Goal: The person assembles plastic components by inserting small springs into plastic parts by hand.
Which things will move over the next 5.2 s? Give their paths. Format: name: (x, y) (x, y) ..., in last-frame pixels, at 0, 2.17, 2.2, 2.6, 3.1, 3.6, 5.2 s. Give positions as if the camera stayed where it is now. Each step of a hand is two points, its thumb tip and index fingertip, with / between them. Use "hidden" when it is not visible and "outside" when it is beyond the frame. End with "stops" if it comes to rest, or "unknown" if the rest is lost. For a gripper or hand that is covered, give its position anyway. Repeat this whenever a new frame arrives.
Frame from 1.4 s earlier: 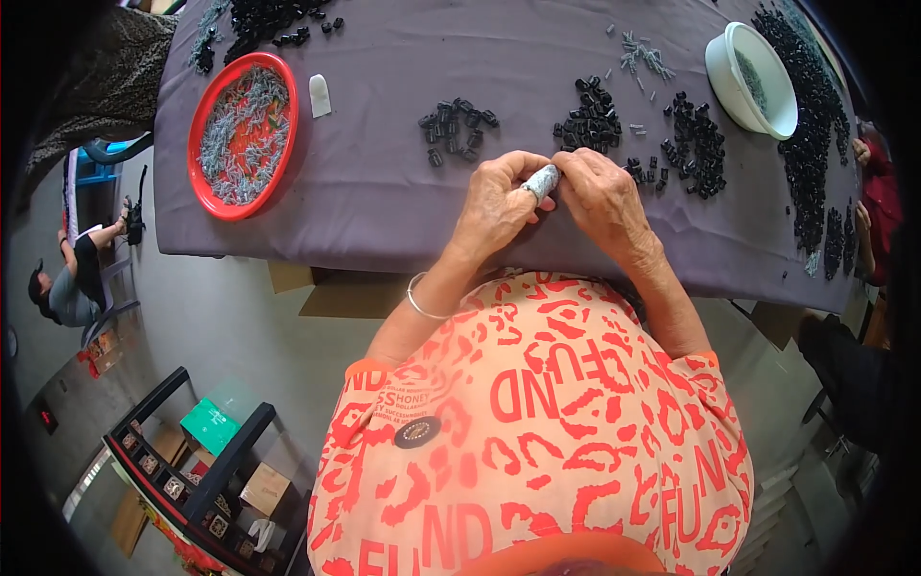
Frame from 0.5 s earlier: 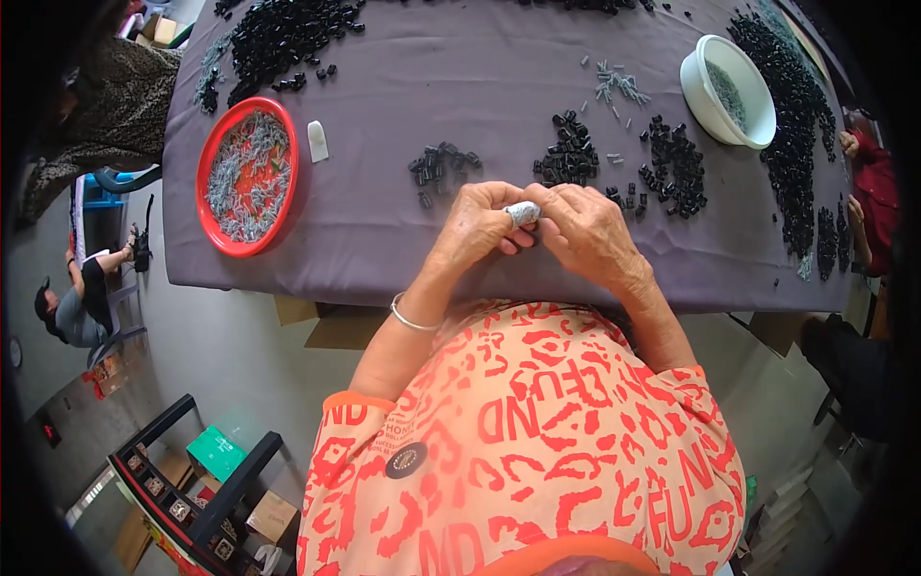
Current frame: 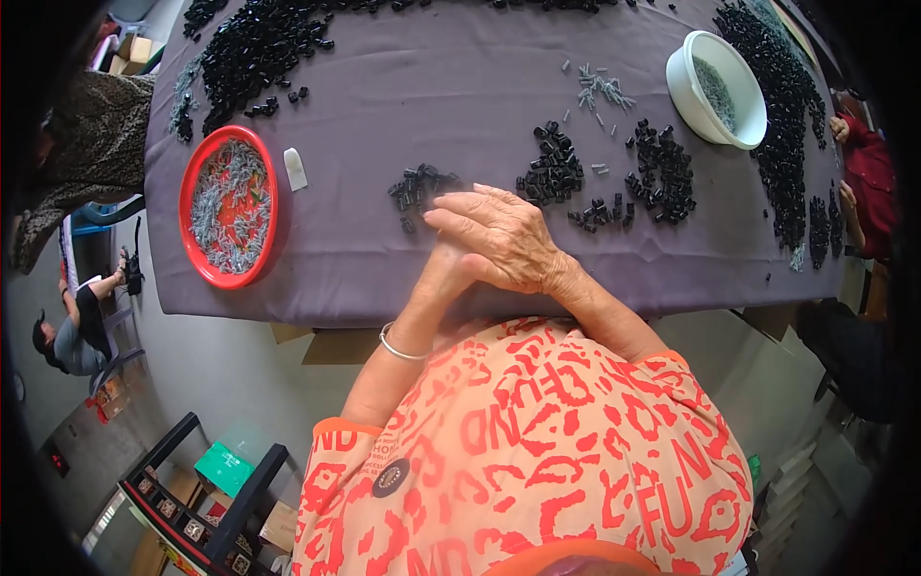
black plastic part: hidden (516, 177) (516, 177) (521, 174) (533, 204) (524, 225) hidden
small gray spring: hidden (605, 166) (604, 168) (580, 182) (540, 206) (530, 226) hidden
left hand: (505, 236)/(500, 216) (514, 200)/(510, 184) (508, 193)/(502, 177) (511, 178)/(511, 168) (525, 212)/(528, 194) (518, 235)/(515, 217) unknown
right hand: (454, 266)/(436, 215) (608, 170)/(612, 163) (609, 172)/(612, 163) (591, 184)/(590, 177) (553, 206)/(556, 198) (541, 233)/(539, 224) (548, 222)/(543, 198)

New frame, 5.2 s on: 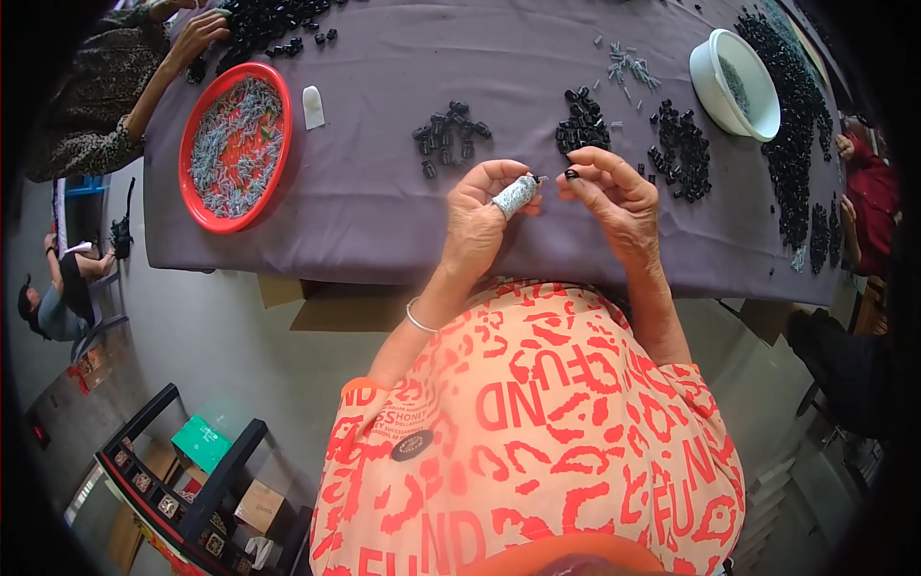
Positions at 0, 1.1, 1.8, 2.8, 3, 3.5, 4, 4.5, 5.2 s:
black plastic part: (571, 174) (579, 203) (567, 203) (560, 199) (560, 201) (563, 195) (561, 189) hidden hidden
right hand: (574, 182)/(571, 158) (578, 211)/(582, 196) (572, 212)/(574, 197) (570, 206)/(569, 194) (566, 210)/(565, 197) (570, 201)/(569, 188) (563, 196)/(554, 172) (557, 195)/(544, 154) (493, 214)/(480, 165)

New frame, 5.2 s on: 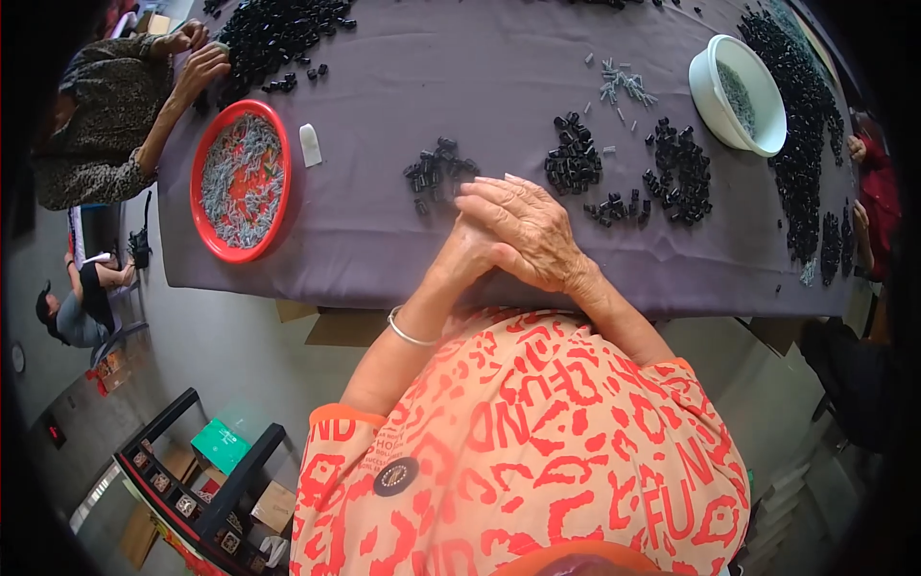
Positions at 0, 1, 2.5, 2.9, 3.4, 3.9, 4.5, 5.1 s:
pile of black plastic parts: (573, 157) (553, 119) (561, 121) stops
black plastic part: hidden hidden hidden hidden hidden (611, 172) (569, 211) (550, 222)
small gray spring: hidden hidden (610, 164) (627, 153) (632, 183) (630, 189) (575, 213) (556, 225)
left hand: (518, 234)/(525, 212) (505, 210)/(499, 203) (523, 172)/(517, 154) (528, 176)/(524, 165) (569, 166)/(580, 151) (599, 178)/(610, 163) (552, 218)/(564, 201) (540, 231)/(547, 216)
right hand: (481, 249)/(468, 201) (552, 120)/(544, 111) (624, 162)/(625, 155) (635, 158)/(635, 155) (642, 187)/(643, 182) (637, 195)/(641, 188) (588, 218)/(587, 213) (567, 228)/(567, 223)

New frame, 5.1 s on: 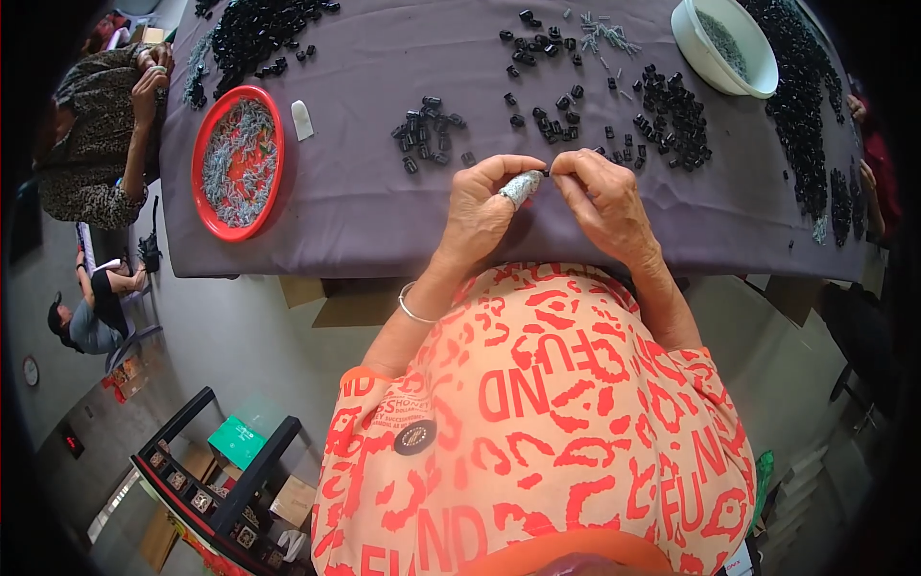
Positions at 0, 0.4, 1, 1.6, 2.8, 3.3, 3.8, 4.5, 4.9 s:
small gray spring: (550, 174) (551, 173) (552, 171) (544, 166) (538, 160) (547, 159) (559, 169) hidden hidden
black plastic part: hidden hidden hidden hidden (560, 134) (571, 148) (575, 168) (558, 179) (555, 175)
left hand: (535, 182)/(541, 167) (535, 177)/(542, 169) (538, 178)/(544, 167) (532, 176)/(540, 165) (521, 168)/(526, 157) (528, 168)/(530, 156) (541, 179)/(545, 164) stops
right hand: (562, 177)/(561, 171) (557, 167)/(556, 161) (564, 173)/(563, 164) (553, 166)/(552, 160) (564, 142)/(563, 120) (574, 155)/(567, 138) (580, 181)/(581, 163) (567, 185)/(564, 171) (568, 180)/(565, 168)

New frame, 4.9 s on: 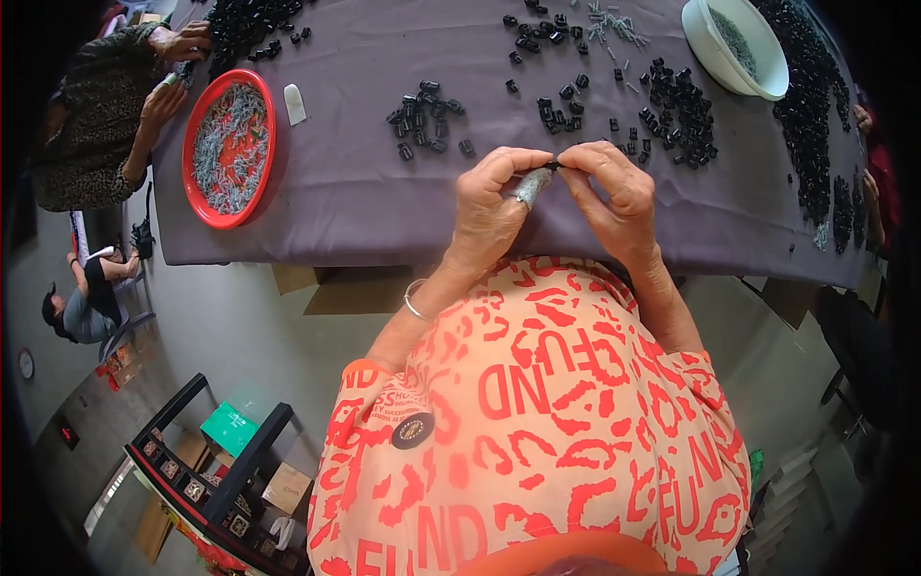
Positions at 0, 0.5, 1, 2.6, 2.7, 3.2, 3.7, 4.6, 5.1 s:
black plastic part: (511, 85) (511, 85) (511, 85) (511, 85) (511, 85) (553, 124) (549, 158) (542, 155) (540, 151)
small gray spring: hidden hidden hidden hidden (594, 88) (565, 127) (550, 156) (553, 155) (557, 155)
left hand: (539, 175)/(546, 155) (528, 167)/(531, 150) (543, 160)/(545, 161) (491, 111)/(485, 89) (507, 90)/(506, 75) (540, 125)/(542, 121) (535, 159)/(539, 147) stops
right hand: (569, 171)/(567, 158) (556, 167)/(545, 144) (553, 169)/(543, 142) (583, 91)/(586, 88) (597, 93)/(599, 91) (577, 132)/(578, 123) (560, 160)/(562, 152) (570, 104)/(570, 97) (552, 100)/(557, 86)

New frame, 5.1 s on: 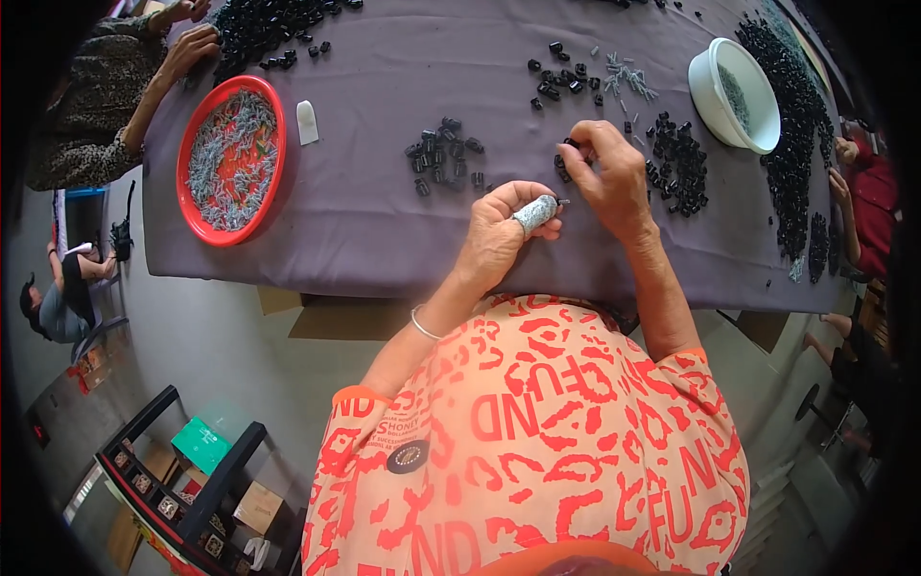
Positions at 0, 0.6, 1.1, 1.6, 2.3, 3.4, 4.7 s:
black plastic part: (557, 202) (549, 192) (570, 208) (578, 213) (575, 213) hidden hidden
black plastic part: (571, 145) (590, 190) (596, 208) (586, 212) (577, 212) hidden hidden
left hand: (545, 204)/(550, 194) (534, 195)/(540, 185) (556, 212)/(558, 198) (564, 216)/(568, 203) (561, 219)/(565, 204) (558, 212)/(556, 211) (488, 196)/(496, 179)
right hand: (565, 148)/(571, 136) (595, 199)/(584, 179) (599, 218)/(602, 197) (590, 226)/(592, 208) (582, 221)/(586, 209) (566, 225)/(566, 193) (572, 169)/(575, 154)

